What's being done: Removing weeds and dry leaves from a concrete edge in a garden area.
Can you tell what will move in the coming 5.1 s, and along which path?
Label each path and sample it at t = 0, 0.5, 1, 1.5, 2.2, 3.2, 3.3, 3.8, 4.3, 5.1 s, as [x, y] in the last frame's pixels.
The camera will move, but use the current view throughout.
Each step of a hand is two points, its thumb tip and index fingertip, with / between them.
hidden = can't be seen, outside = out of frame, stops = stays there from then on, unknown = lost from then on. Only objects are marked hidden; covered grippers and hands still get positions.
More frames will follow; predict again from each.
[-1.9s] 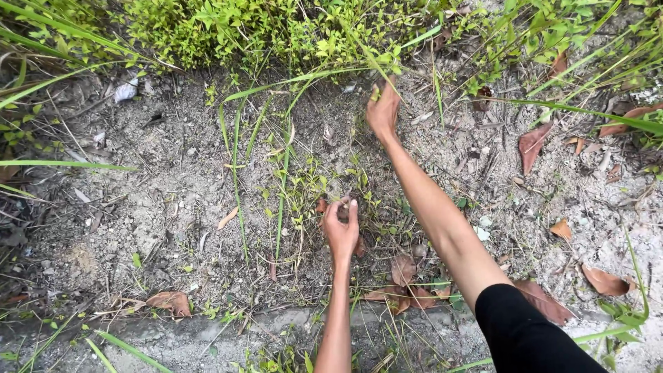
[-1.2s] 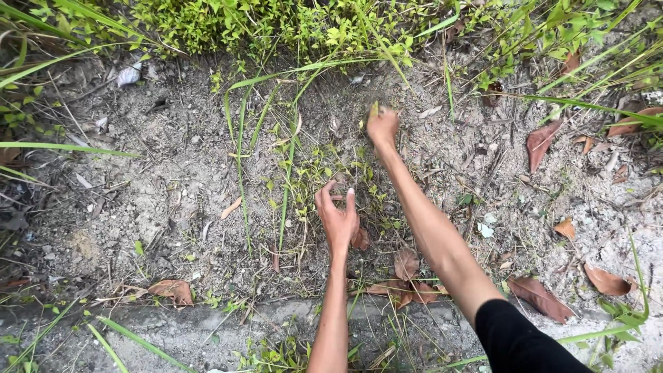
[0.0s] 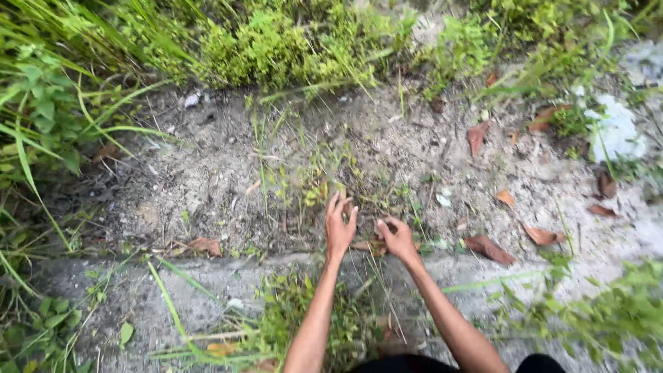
left hand: [354, 209]/[349, 199] [393, 289]/[391, 279] outside outside outside outside outside outside outside outside/[662, 344]
right hand: [379, 223]/[378, 225] [433, 270]/[428, 271] [453, 331]/[447, 329] outside outside outside outside outside outside outside

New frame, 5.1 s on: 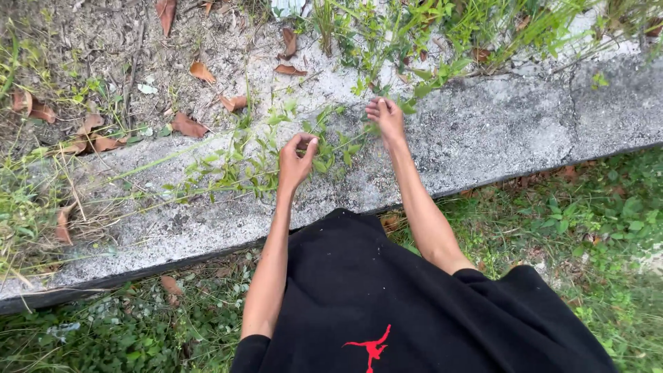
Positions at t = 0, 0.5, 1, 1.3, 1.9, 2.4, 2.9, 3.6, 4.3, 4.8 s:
bushy grass tuft: [324, 26] [324, 26] [324, 26] [324, 26] [324, 26] [324, 26] [324, 26] [324, 26] [340, 0] [339, 7]
small weed with sandy roots: [368, 85] [367, 65] [344, 81] [334, 84] [298, 102] hidden hidden hidden hidden hidden
left hand: [316, 140]/[315, 138] [306, 102]/[307, 103] [315, 113]/[316, 113] [326, 97]/[332, 94] [284, 109]/[272, 103] [295, 97]/[293, 95] [312, 99]/[309, 85] [334, 115]/[335, 113] [315, 80]/[316, 77] [319, 91]/[319, 88]
right hand: [381, 98]/[372, 99] [368, 75]/[368, 80] [360, 78]/[352, 87] [337, 94]/[335, 110] [348, 73]/[353, 70] [352, 68]/[355, 76] [330, 121]/[334, 132] [339, 35]/[342, 35] [349, 28]/[344, 44] [342, 93]/[341, 108]

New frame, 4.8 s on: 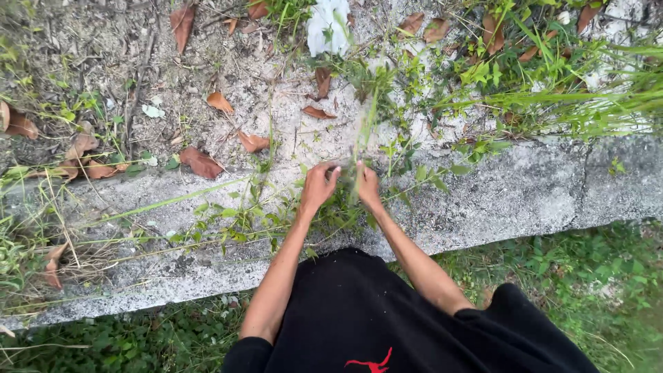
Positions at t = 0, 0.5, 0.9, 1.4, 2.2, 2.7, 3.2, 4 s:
pale grass stalk with root: hidden hidden hidden hidden hidden hidden [364, 93] [340, 189]
bushy grass tuft: [373, 81] [373, 81] [370, 80] [369, 79] [370, 78] [373, 83] [369, 70] [362, 72]
left hand: [339, 170]/[339, 164] [320, 183]/[320, 186] [321, 178]/[318, 176] [317, 173]/[317, 171] [320, 165]/[320, 165] [309, 177]/[308, 175] [314, 162]/[314, 163] [306, 171]/[305, 170]
right hand: [359, 163]/[355, 176] [361, 121]/[360, 118] [363, 95]/[364, 91] [361, 99]/[363, 112] [362, 88]/[361, 106] [375, 97]/[369, 105] [367, 87]/[370, 82] [367, 140]/[363, 154]

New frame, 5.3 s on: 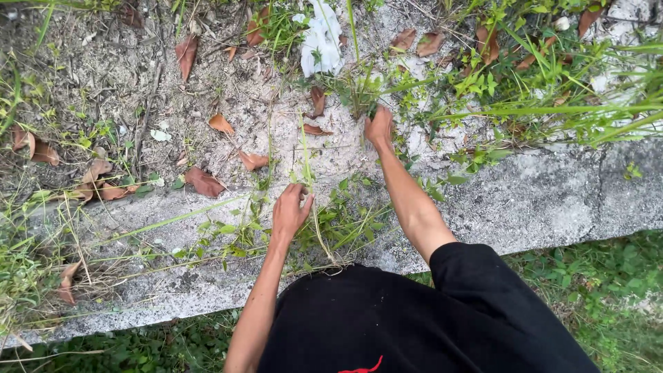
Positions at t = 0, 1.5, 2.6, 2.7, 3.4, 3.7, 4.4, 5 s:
dark green leafy weed: [404, 153] [404, 153] [404, 153] [404, 153] [404, 153] [404, 153] [419, 109] [418, 107]
bushy grass tuft: [363, 93] [287, 204] hidden hidden hidden hidden hidden hidden
left hand: [313, 197]/[305, 193] [311, 241]/[305, 233] [374, 190]/[372, 180] [367, 187]/[365, 179] [326, 190]/[323, 185] [333, 183]/[330, 178] [321, 190]/[319, 186] [318, 190]/[317, 185]
right hand: [366, 117]/[376, 106] [315, 223]/[319, 231] [395, 125]/[396, 123] [397, 126]/[400, 127] [398, 126]/[401, 133] [406, 130]/[418, 125] [389, 135]/[398, 128] [397, 134]/[404, 132]

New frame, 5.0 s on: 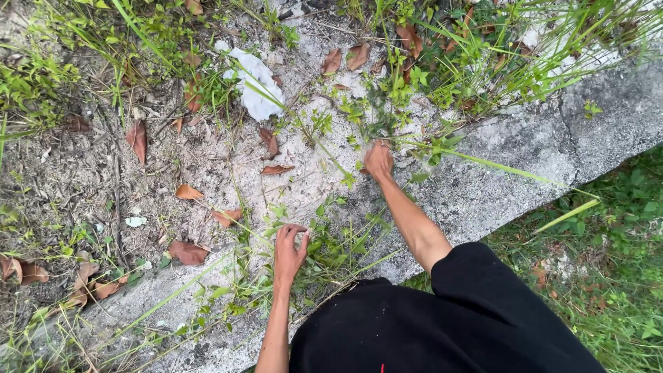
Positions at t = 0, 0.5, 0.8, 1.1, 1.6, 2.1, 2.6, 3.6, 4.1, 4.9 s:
dark green leafy weed: [379, 120] [383, 123] [380, 127] [374, 155] [328, 214] [327, 254] [305, 266] [249, 298] [224, 279] [224, 279]
left hand: [307, 235]/[305, 230] [307, 236]/[306, 231] [308, 234]/[306, 230] [307, 232]/[305, 228] [318, 235]/[318, 236] [312, 279]/[308, 267] [302, 303]/[299, 292] [230, 346]/[225, 341] [267, 315]/[257, 309] [310, 247]/[308, 240]
right hand: [370, 151]/[376, 146] [371, 152]/[376, 156] [373, 158]/[375, 163] [358, 182]/[355, 187] [321, 259]/[326, 257] [325, 332]/[317, 315] [331, 356]/[315, 339] [337, 319]/[330, 305] [325, 293]/[318, 282] [357, 160]/[358, 157]

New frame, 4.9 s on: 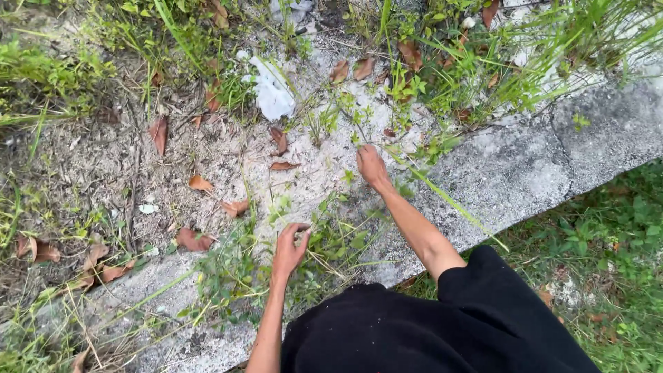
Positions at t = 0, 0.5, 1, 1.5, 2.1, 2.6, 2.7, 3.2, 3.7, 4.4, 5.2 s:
long green grass blade: [451, 202] [451, 202] [451, 202] [451, 202] [450, 192] [461, 193] [461, 199] [474, 197] [383, 190] [265, 263] [301, 209]
thin weed stem: [357, 130] [355, 125] [354, 161] [309, 192] hidden hidden hidden hidden hidden hidden hidden
left hand: [309, 230]/[308, 225] [307, 221]/[307, 218] [308, 216]/[310, 213] [312, 209]/[311, 214] [310, 226]/[306, 223] [304, 224]/[301, 223] [303, 224]/[300, 222] [311, 213]/[311, 212] [290, 216]/[297, 208] [218, 278]/[227, 282] [315, 162]/[312, 161]
right hand: [357, 154]/[358, 151] [357, 140]/[363, 136] [353, 166]/[356, 165] [328, 215]/[328, 213] [360, 138]/[366, 147] [361, 141]/[363, 151] [359, 141]/[362, 151] [372, 146]/[376, 154] [306, 195]/[317, 206] [287, 259]/[290, 249] [350, 118]/[353, 117]

